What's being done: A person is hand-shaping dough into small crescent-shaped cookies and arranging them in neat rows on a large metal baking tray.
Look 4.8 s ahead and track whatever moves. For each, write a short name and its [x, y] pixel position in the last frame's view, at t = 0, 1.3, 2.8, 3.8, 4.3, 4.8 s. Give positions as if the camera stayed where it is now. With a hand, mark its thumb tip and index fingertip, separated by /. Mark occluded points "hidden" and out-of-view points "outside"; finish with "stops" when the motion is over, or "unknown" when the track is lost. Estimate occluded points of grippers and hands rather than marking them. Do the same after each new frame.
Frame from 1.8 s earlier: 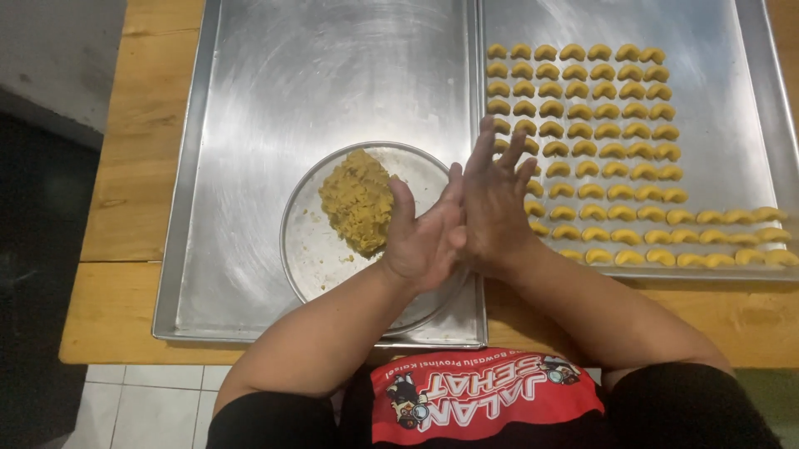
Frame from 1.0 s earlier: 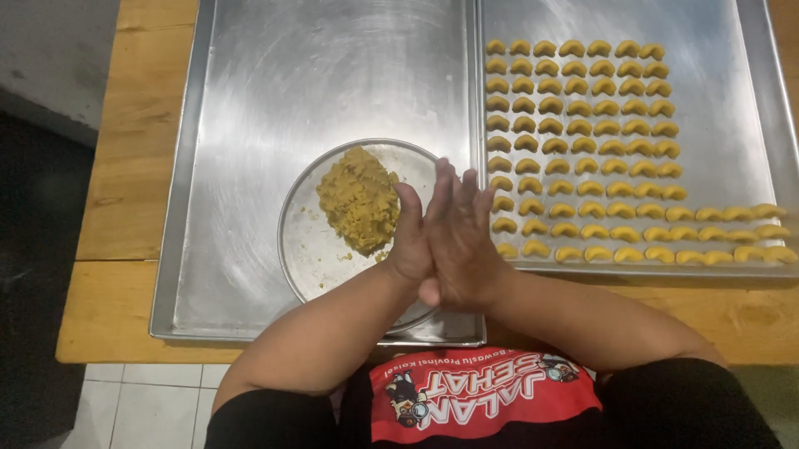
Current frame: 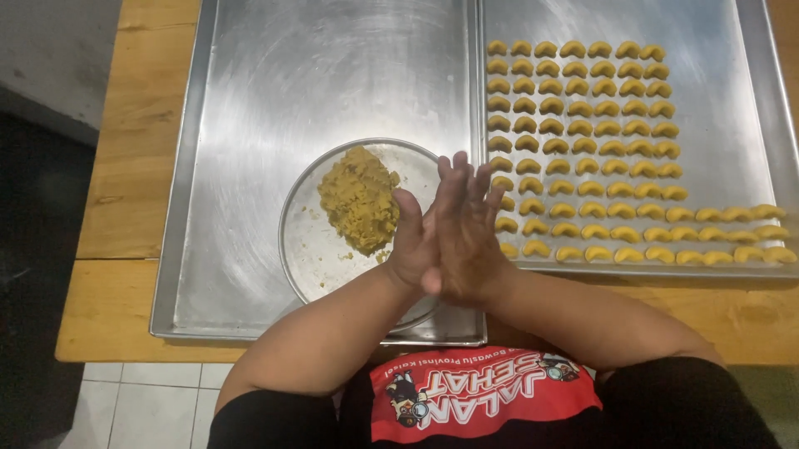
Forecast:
metal baking tray with crescent cookies: [632, 122] [632, 122] [632, 122] [632, 122] [678, 112] [646, 136]
small yellow dough piece: hidden [466, 233] [723, 183] [708, 180] [727, 229] [727, 229]
left hand: [389, 192]/[473, 145] [384, 182]/[449, 160] [680, 210]/[678, 184] [641, 209]/[648, 183] [538, 271]/[537, 255] [501, 279]/[502, 282]
right hand: [429, 290]/[458, 174] [459, 242]/[459, 223] [717, 190]/[720, 172] [712, 174]/[709, 165] [566, 295]/[570, 280] [548, 295]/[566, 299]

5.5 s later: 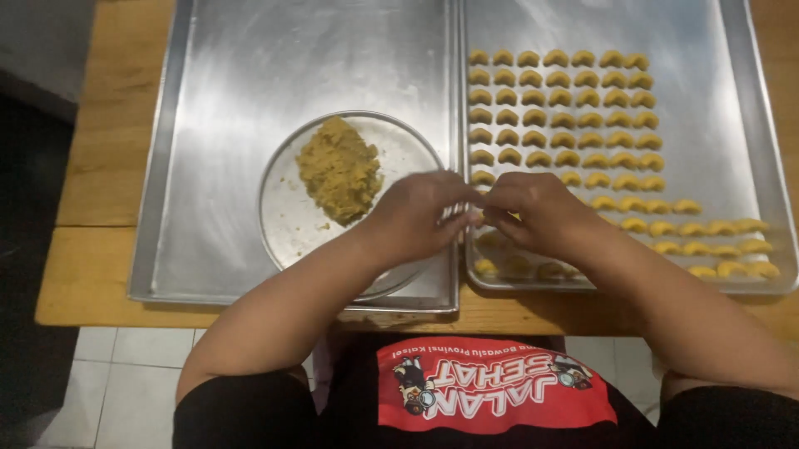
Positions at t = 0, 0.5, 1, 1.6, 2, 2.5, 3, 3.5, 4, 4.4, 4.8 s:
small yellow dough piece: hidden hidden hidden [366, 181] [396, 195] hidden hidden hidden hidden hidden hidden
left hand: [471, 218]/[475, 202] [347, 124]/[349, 112] [335, 117]/[339, 111] [348, 132]/[400, 120] [331, 147]/[423, 140] [413, 261]/[435, 123] [403, 141]/[481, 143] [386, 131]/[475, 140] [397, 141]/[498, 170] [393, 138]/[495, 149] [400, 135]/[504, 146]
right hand: [491, 214]/[498, 217] [374, 170]/[349, 146] [378, 165]/[371, 155] [369, 187]/[364, 185] [391, 166]/[367, 106] [425, 231]/[460, 103] [399, 285]/[402, 179] [421, 253]/[459, 145] [433, 221]/[476, 117] [450, 199]/[478, 97] [455, 192]/[511, 81]

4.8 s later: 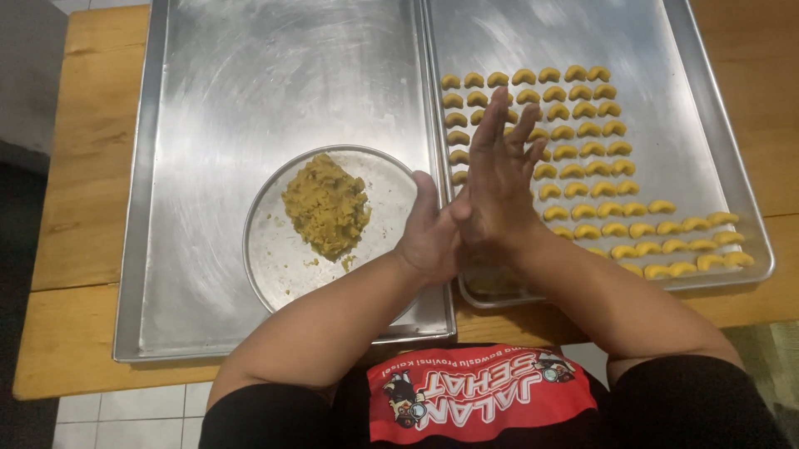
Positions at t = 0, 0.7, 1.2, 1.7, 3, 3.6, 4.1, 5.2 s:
small yellow dough piece: hidden hidden hidden [455, 231] hidden hidden hidden [468, 220]
left hand: [393, 165]/[498, 168] [393, 166]/[484, 163] [386, 166]/[472, 170] [382, 167]/[484, 163] [377, 169]/[491, 161] [385, 162]/[460, 138] [387, 168]/[471, 159] [389, 164]/[480, 160]
right hand: [454, 216]/[495, 102] [425, 302]/[446, 186] [430, 282]/[453, 167] [445, 219]/[476, 119] [447, 195]/[477, 126] [421, 216]/[443, 151] [417, 251]/[435, 168] [460, 240]/[464, 210]

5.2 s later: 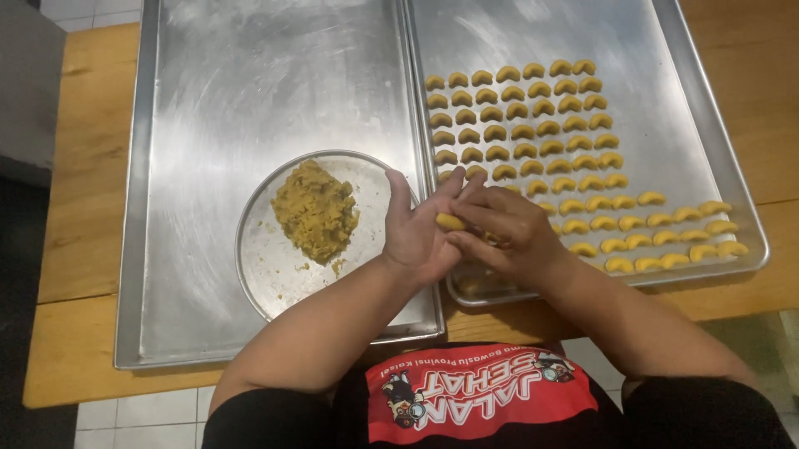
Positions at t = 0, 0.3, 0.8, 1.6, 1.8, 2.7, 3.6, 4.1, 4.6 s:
small yellow dough piece: [451, 222] [499, 220] [573, 212] [666, 178] [662, 181] hidden [663, 221] stops
left hand: [374, 168]/[465, 162] [474, 172]/[493, 151] [551, 169]/[534, 159] [628, 159]/[604, 156] [625, 157]/[600, 158] [620, 160]/[595, 163] [317, 182]/[332, 163] [314, 195]/[334, 181] [318, 200]/[337, 184]
right hand: [447, 241]/[450, 212] [498, 227]/[492, 210] [560, 224]/[558, 203] [666, 187]/[667, 177] [663, 188]/[662, 178] [665, 184]/[664, 177] [410, 229]/[399, 223] [367, 244]/[357, 231] [397, 245]/[388, 233]

